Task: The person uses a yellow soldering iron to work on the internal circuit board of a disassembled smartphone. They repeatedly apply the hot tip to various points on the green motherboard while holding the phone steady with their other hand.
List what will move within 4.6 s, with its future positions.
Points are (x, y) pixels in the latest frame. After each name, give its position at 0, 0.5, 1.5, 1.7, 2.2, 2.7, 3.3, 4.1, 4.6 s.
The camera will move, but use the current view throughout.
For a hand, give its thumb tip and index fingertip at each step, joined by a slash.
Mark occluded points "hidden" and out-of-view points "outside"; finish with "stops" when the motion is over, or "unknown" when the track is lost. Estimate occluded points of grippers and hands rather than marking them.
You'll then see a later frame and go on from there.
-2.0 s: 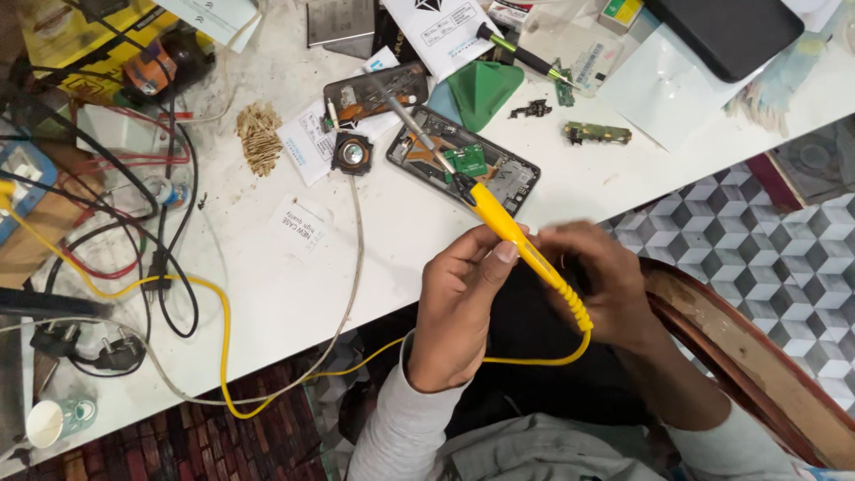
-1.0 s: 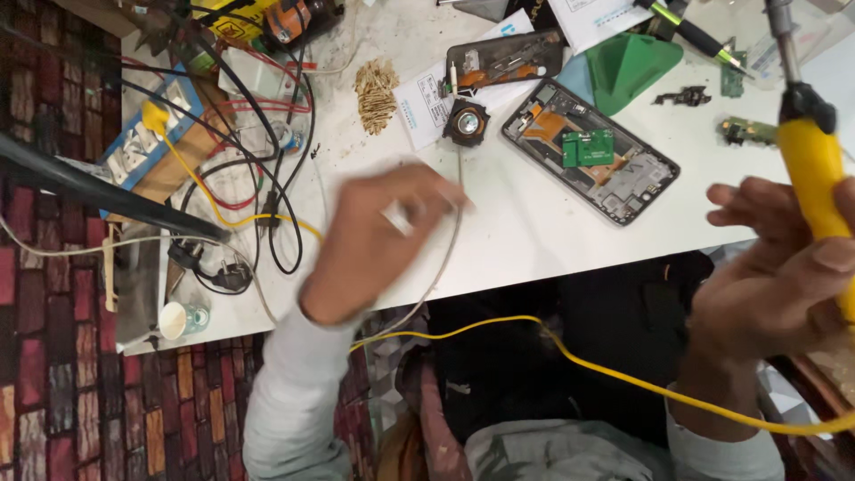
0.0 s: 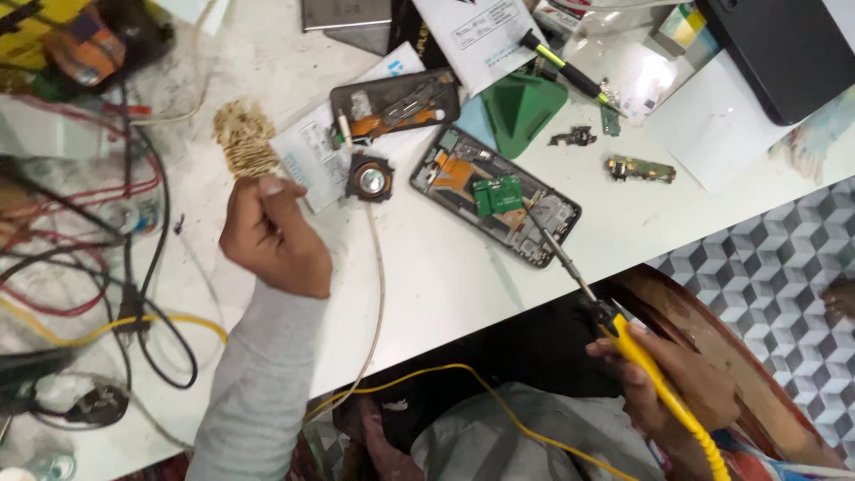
yellow soldering iron: (633, 351) (623, 348) (646, 343) (648, 341) (634, 339) (643, 335) (632, 326) (631, 298) (629, 298)
opened smartphone with green circuit board: (496, 196) (496, 196) (500, 210) (503, 210) (490, 218) (490, 218) (476, 218) stops
left hand: (266, 178)/(294, 196) (293, 218)/(304, 232) (451, 241)/(445, 222) (455, 246)/(453, 230) (421, 310)/(408, 298) (438, 291)/(416, 268) (437, 302)/(420, 285) (434, 301)/(414, 292) (435, 299)/(415, 290)
right hand: (642, 353)/(641, 321) (613, 349)/(614, 316) (644, 359)/(640, 322) (654, 351)/(652, 318) (630, 343)/(629, 309) (649, 343)/(641, 313) (641, 336)/(630, 299) (649, 317)/(622, 278) (642, 312)/(618, 280)

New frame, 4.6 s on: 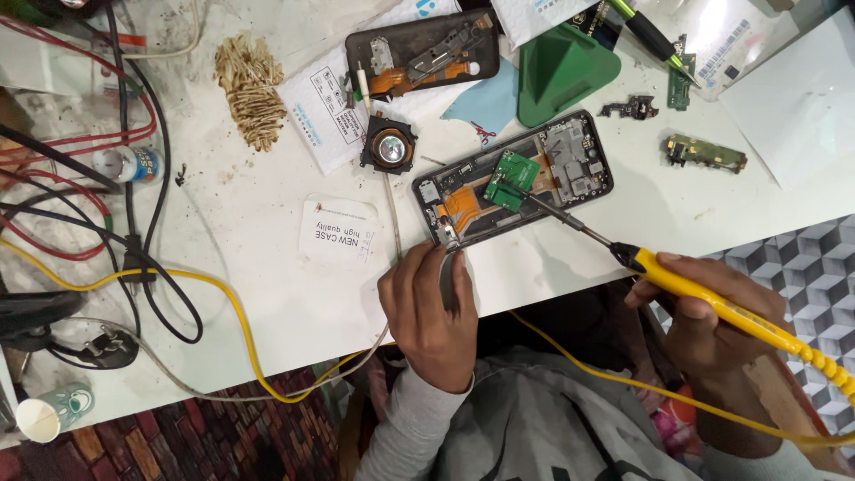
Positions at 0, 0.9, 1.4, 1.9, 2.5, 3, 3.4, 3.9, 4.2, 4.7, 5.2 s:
yellow soldering iron: (675, 282) (664, 286) (621, 317) (693, 209) (700, 236) (691, 238) (685, 243) (691, 206) (690, 206) (664, 180) (666, 174)
right hand: (691, 304)/(664, 256) (657, 288)/(663, 251) (610, 363)/(614, 291) (732, 195)/(691, 184) (744, 259)/(711, 226) (718, 248)/(683, 219) (700, 254)/(675, 224) (708, 219)/(682, 194) (695, 225)/(669, 201) (622, 168)/(612, 157) (659, 173)/(639, 162)

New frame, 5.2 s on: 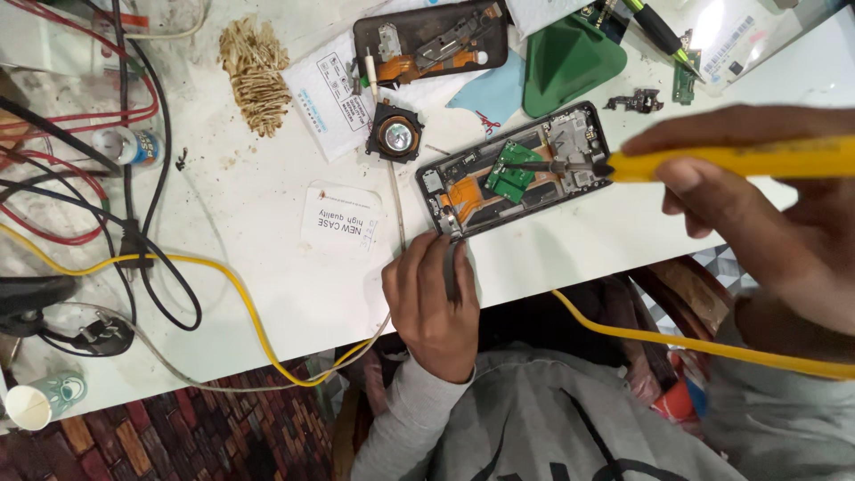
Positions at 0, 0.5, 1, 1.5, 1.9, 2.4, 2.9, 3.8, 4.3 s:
yellow soldering iron: (679, 164) (744, 241) (406, 119) (361, 110) (359, 84) (673, 161) (711, 274) (699, 266) (699, 168)
opened smartphone with green circuit board: (516, 171) (513, 172) (517, 184) (506, 186) (510, 184) (520, 176) stops
right hand: (673, 163)/(651, 153) (780, 254)/(739, 211) (400, 126)/(378, 94) (347, 107)/(333, 87) (346, 89)/(335, 74) (711, 167)/(667, 132) (728, 270)/(704, 240) (704, 265)/(685, 231) (676, 169)/(658, 138)

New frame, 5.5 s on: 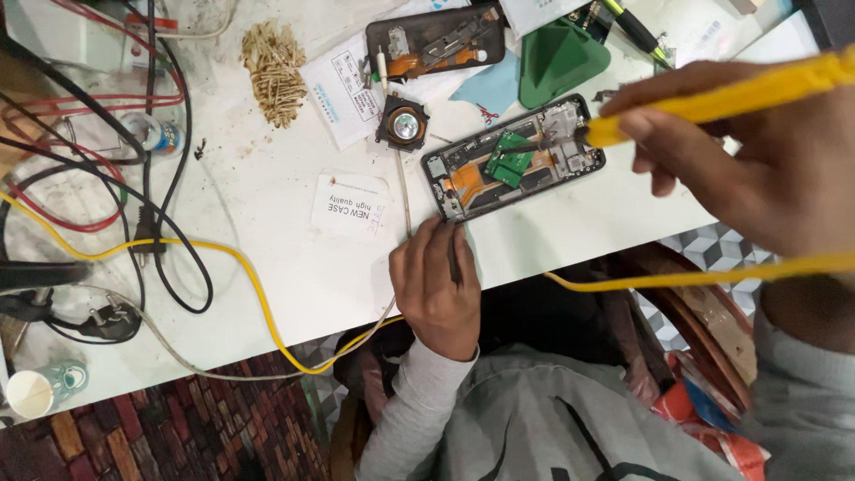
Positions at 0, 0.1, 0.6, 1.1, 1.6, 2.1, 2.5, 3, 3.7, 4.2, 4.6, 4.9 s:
yellow soldering iron: (652, 118) (664, 134) (663, 158) (654, 129) (664, 127) (685, 212) (686, 212) (683, 209) (666, 128) (669, 202) (657, 226) (655, 222)
right hand: (627, 117)/(618, 100) (653, 131)/(635, 115) (658, 158)/(638, 134) (632, 129)/(626, 106) (645, 116)/(630, 99) (705, 203)/(679, 189) (699, 199)/(677, 190) (690, 202)/(671, 185) (642, 126)/(635, 104) (645, 217)/(632, 176) (636, 239)/(636, 200) (647, 235)/(639, 198)

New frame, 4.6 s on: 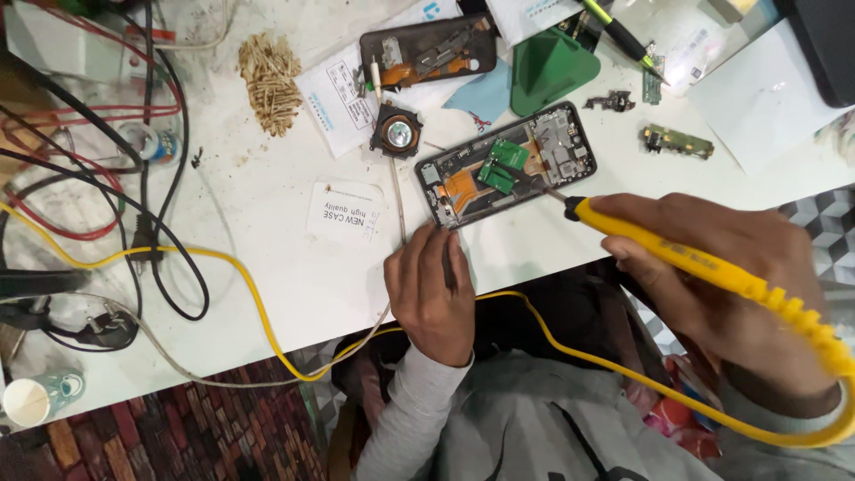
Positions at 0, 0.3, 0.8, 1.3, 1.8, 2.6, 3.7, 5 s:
yellow soldering iron: (625, 232) (624, 229) (628, 179) (337, 70) (349, 62) (709, 219) (655, 213) (675, 247)
opened smartphone with green circuit board: (505, 166) (505, 167) (506, 168) (510, 152) (510, 152) (510, 152) (510, 152) (530, 153)
left hand: (451, 238)/(439, 227) (453, 236)/(440, 227) (446, 244)/(442, 234) (441, 246)/(434, 236) (435, 245)/(430, 236) (449, 238)/(446, 227) (433, 201)/(430, 184) (457, 236)/(456, 216)
right hand: (606, 245)/(605, 209) (618, 242)/(608, 206) (636, 179)/(614, 148) (318, 93)/(311, 75) (333, 75)/(328, 58) (726, 228)/(702, 195) (661, 213)/(644, 189) (674, 242)/(660, 212)

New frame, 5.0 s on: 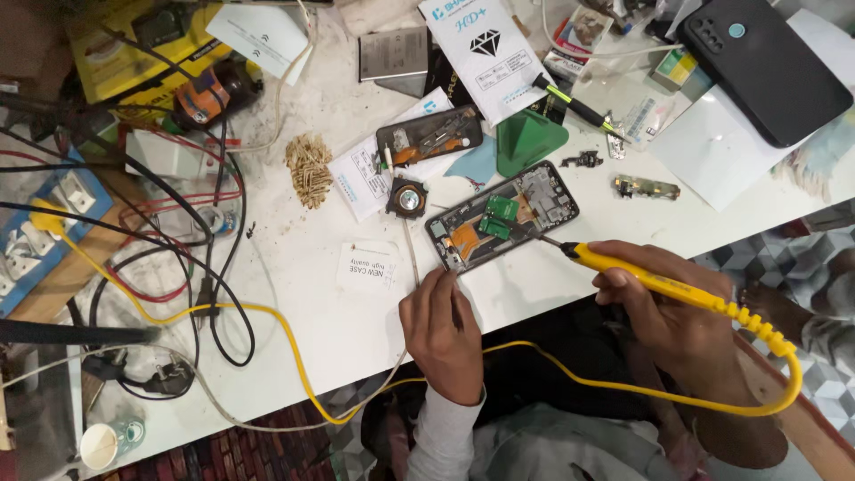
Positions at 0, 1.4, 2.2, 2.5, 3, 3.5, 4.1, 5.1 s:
yellow soldering iron: (615, 267) (357, 165) (437, 162) (673, 244) (642, 277) (621, 267) (612, 235) (609, 286)
right hand: (612, 263)/(598, 243) (353, 166)/(346, 159) (437, 159)/(420, 155) (690, 243)/(657, 228) (643, 274)/(629, 256) (623, 263)/(610, 249) (611, 235)/(599, 219) (626, 319)/(595, 271)

